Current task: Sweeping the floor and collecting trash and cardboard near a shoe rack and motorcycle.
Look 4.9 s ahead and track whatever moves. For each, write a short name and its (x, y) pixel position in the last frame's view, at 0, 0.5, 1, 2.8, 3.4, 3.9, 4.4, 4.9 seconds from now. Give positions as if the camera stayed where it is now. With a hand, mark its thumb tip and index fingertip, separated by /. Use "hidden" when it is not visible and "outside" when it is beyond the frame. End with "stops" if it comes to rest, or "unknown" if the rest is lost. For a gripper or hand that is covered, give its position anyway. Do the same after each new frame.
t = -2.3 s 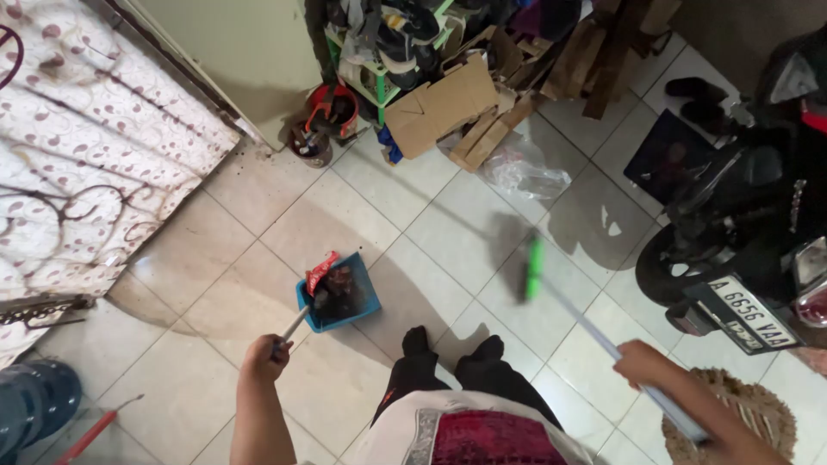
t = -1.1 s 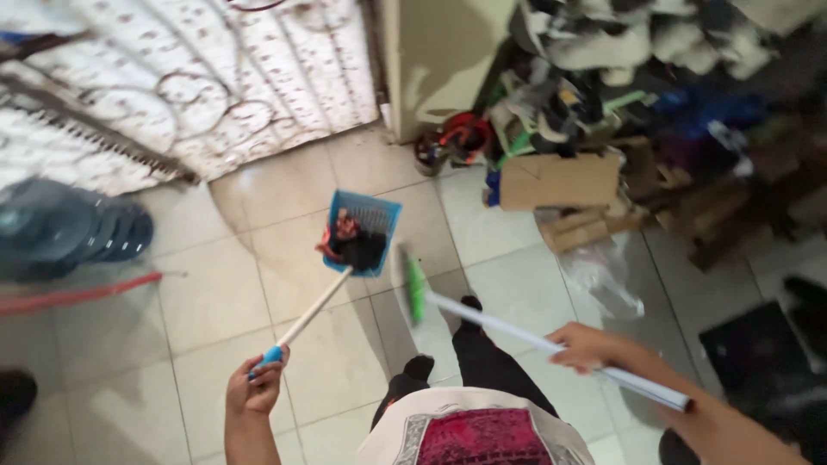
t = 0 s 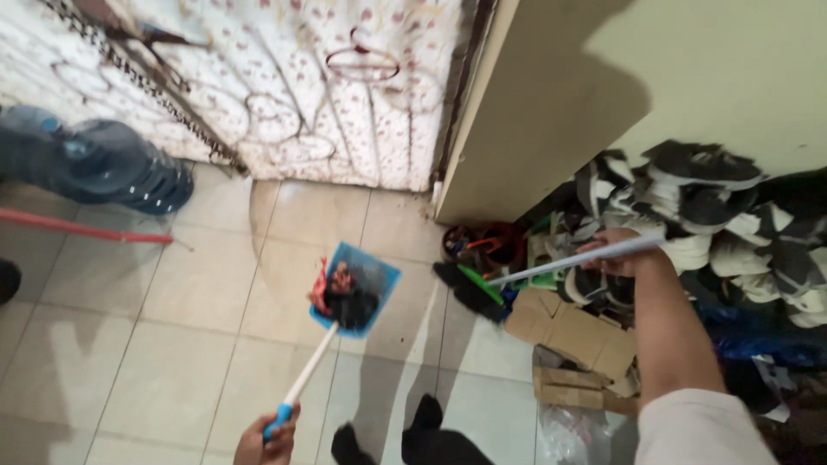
green broom with gray handle: (536, 270) (686, 232) stops
blue long-handled dustpan: (353, 293) (461, 366) (595, 456) outside outside outside outside outside
clear plastic bag: (571, 435) (571, 435) (571, 435) (571, 435) (720, 451) outside outside outside
clump of black and red trash: (345, 297) (452, 361) (578, 437) outside outside outside outside outside
right hand: (583, 234)/(575, 250) (536, 291)/(537, 292) (540, 448)/(522, 450) outside outside outside outside outside

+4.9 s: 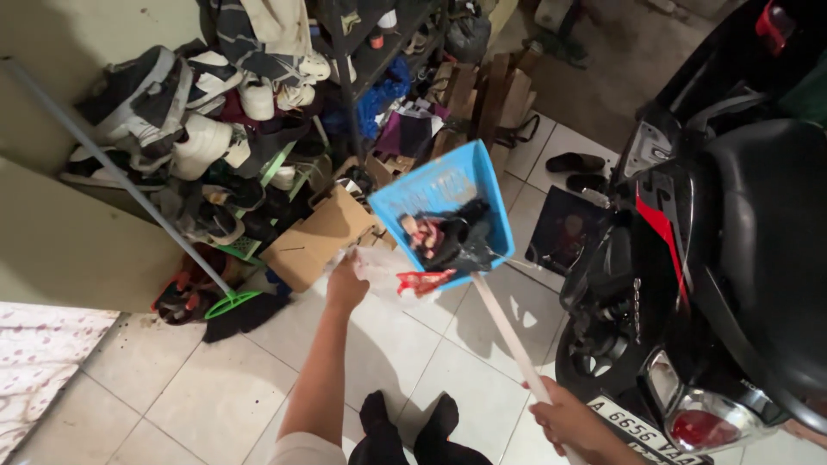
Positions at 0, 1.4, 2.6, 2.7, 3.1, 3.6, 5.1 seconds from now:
blue long-handled dustpan: (446, 220) (427, 248) (420, 234) (420, 225) (409, 212) (418, 230) (435, 204)
clear plastic bag: (388, 275) (388, 284) (355, 277) (349, 280) (378, 267) (353, 281) (401, 287)
clump of black and red trash: (446, 243) (441, 266) (420, 262) (420, 247) (412, 234) (423, 251) (428, 275)
left hand: (362, 279)/(353, 247) (369, 243)/(362, 222) (395, 268)/(374, 229) (394, 266)/(372, 226) (372, 257)/(345, 224) (391, 257)/(369, 226) (400, 254)/(368, 226)
right hand: (533, 410)/(524, 386) (540, 372)/(546, 343) (526, 356)/(518, 309) (522, 357)/(519, 311) (525, 348)/(515, 301) (526, 361)/(517, 317) (550, 365)/(547, 328)

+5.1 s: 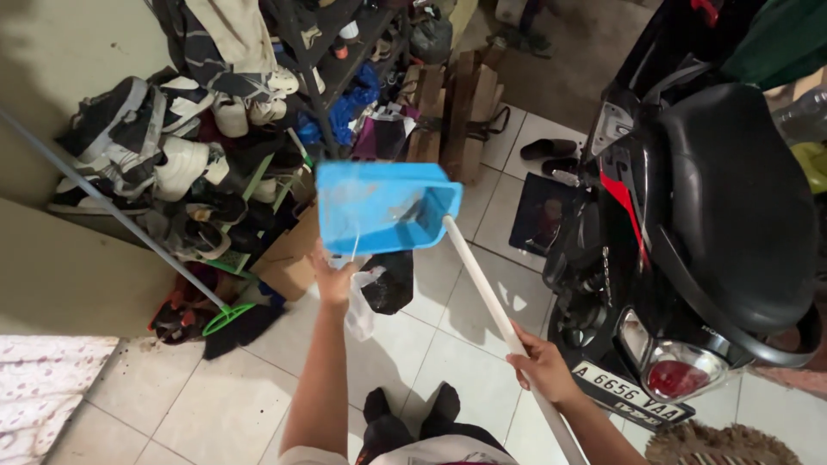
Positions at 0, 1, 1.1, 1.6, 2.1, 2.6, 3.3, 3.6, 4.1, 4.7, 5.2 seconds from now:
blue long-handled dustpan: (388, 209) (440, 283) (443, 287) (453, 277) stops
clear plastic bag: (362, 294) (340, 246) (343, 243) (362, 222) (377, 236) (346, 298) (321, 311) (302, 295) (264, 274) (261, 259) (264, 278)
clump of black and red trash: (389, 280) (350, 252) (350, 248) (366, 230) (377, 242) (345, 300) (327, 310) (309, 295) (256, 283) (267, 254) (268, 269)
flat brown cardboard sheet: (292, 258) (292, 258) (292, 258) (292, 258) (292, 258) (292, 258) (292, 258) (292, 258) (303, 243) (324, 270) (332, 293)
left hand: (358, 262)/(324, 237) (325, 279)/(287, 250) (325, 278)/(287, 247) (336, 263)/(298, 228) (357, 277)/(315, 231) (298, 306)/(261, 265) (263, 337)/(237, 317) (273, 330)/(241, 320) (234, 299)/(215, 298) (225, 272)/(211, 267) (233, 287)/(217, 283)
right hand: (510, 358)/(507, 322) (468, 304)/(464, 310) (472, 296)/(465, 306) (421, 274)/(447, 240) (401, 254)/(395, 234) (392, 276)/(401, 246) (351, 268)/(347, 262) (334, 267)/(331, 262) (327, 245)/(336, 244) (329, 268)/(335, 253) (346, 251)/(341, 235)

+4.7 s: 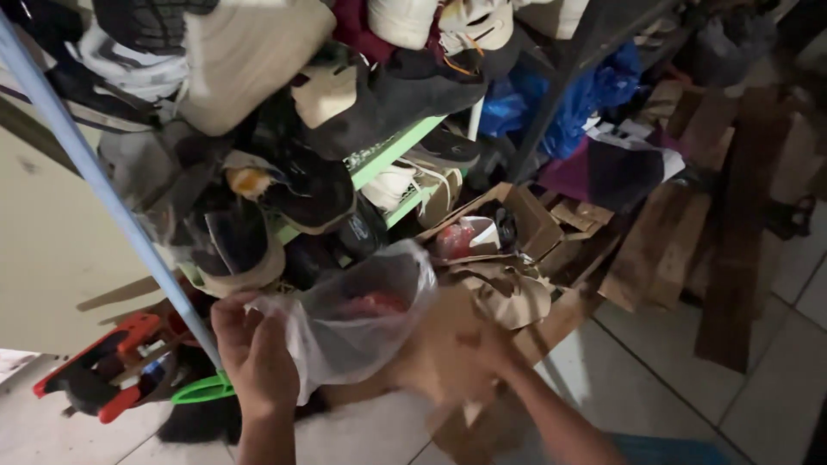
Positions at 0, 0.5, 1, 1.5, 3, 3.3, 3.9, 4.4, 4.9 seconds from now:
clear plastic bag: (355, 316) (344, 359) (341, 348) (329, 372) (298, 370) (292, 367) (256, 429) (363, 418) (399, 397)
clump of black and red trash: (371, 310) (359, 341) (345, 344) (329, 369) (310, 342) (292, 346) (337, 377) (381, 407) (409, 386)
flat brown cardboard sheet: (433, 355) (428, 394) stops
crumpled red and clear wrapper: (454, 242) (454, 242) (442, 266) (465, 258) (274, 399) (272, 405) (304, 435) (334, 464) hidden
torn printed cardboard box: (498, 232) (498, 232) (498, 232) (498, 232) (498, 236) (497, 239) (468, 273) (521, 223) (658, 241)
left hand: (277, 318)/(254, 297) (278, 357)/(250, 336) (281, 380)/(242, 344) (261, 403)/(235, 362) (241, 373)/(207, 335) (251, 363)/(218, 329) (291, 368)/(265, 324) (338, 363)/(319, 330) (372, 349)/(362, 319)
right hand: (446, 358)/(461, 335) (478, 335)/(477, 306) (463, 254)/(471, 244) (472, 261)/(476, 253) (455, 255)/(457, 233) (461, 266)/(463, 263) (538, 273)/(550, 269) (696, 240)/(708, 229) (784, 276)/(795, 277)

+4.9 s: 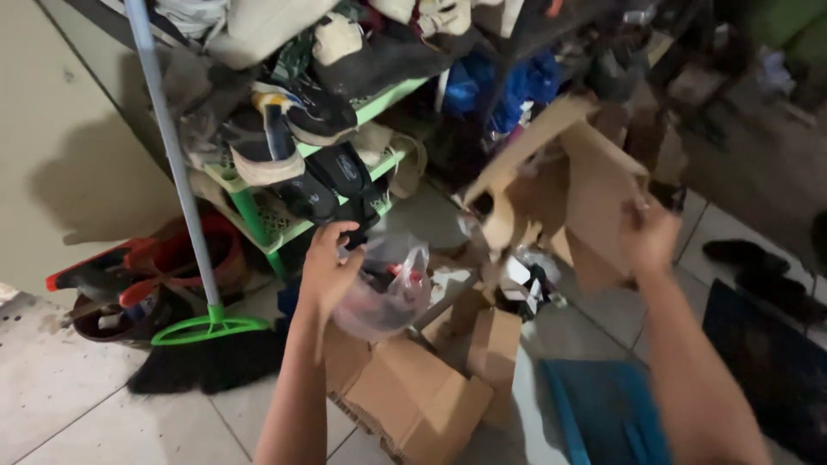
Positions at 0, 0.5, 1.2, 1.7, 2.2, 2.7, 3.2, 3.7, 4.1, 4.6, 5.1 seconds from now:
clear plastic bag: (381, 287) (378, 279) (381, 282) (358, 267) (343, 273) (372, 290) (371, 284) (354, 258) (331, 279) (339, 266) (361, 257)
torn printed cardboard box: (562, 187) (514, 155) (519, 137) (488, 232) (455, 213) (437, 197) (475, 221) (502, 202) (438, 239) (445, 200) (508, 195)
left hand: (360, 248)/(352, 224) (363, 200)/(349, 180) (446, 230)/(421, 146) (429, 239)/(426, 195) (386, 215)/(432, 204) (391, 211)/(389, 198) (409, 207)/(391, 182) (423, 246)/(419, 239) (382, 223)/(403, 220) (405, 232)/(397, 215) (432, 219)/(409, 203)
right hand: (635, 199)/(642, 200) (623, 161)/(636, 128) (548, 173)/(529, 154) (488, 168)/(494, 152) (457, 214)/(458, 205) (551, 199)/(587, 170) (544, 213)/(545, 190) (577, 196)/(577, 184) (483, 275)/(477, 239) (557, 219)/(531, 221) (553, 246)/(559, 227)

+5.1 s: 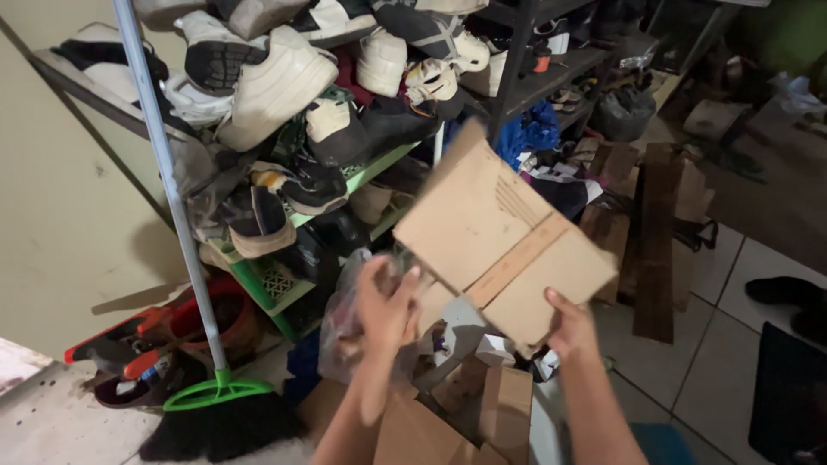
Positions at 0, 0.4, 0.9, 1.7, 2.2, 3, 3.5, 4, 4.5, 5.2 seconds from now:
clear plastic bag: (355, 316) (377, 341) (360, 342) (341, 324) (348, 310) (357, 323) (363, 337) (388, 334) (364, 361) (353, 397)
torn printed cardboard box: (501, 245) (497, 275) (475, 315) (470, 302) (454, 295) (462, 276) (559, 260) (583, 187) (449, 216) (409, 309)
left hand: (421, 275)/(401, 261) (422, 286)/(416, 243) (388, 292)/(405, 273) (415, 297)/(395, 271) (406, 332)/(406, 316) (459, 328)/(464, 293) (373, 278)/(361, 281) (368, 329)/(359, 281) (350, 308)/(333, 290) (337, 323)/(340, 281)
right hand: (548, 294)/(553, 274) (553, 303)/(558, 269) (559, 329)/(530, 290) (528, 305)/(530, 279) (471, 296)/(517, 256) (482, 295)/(515, 273) (606, 293)/(597, 291) (631, 223)/(602, 205) (500, 254)/(499, 239) (458, 312)/(440, 308)

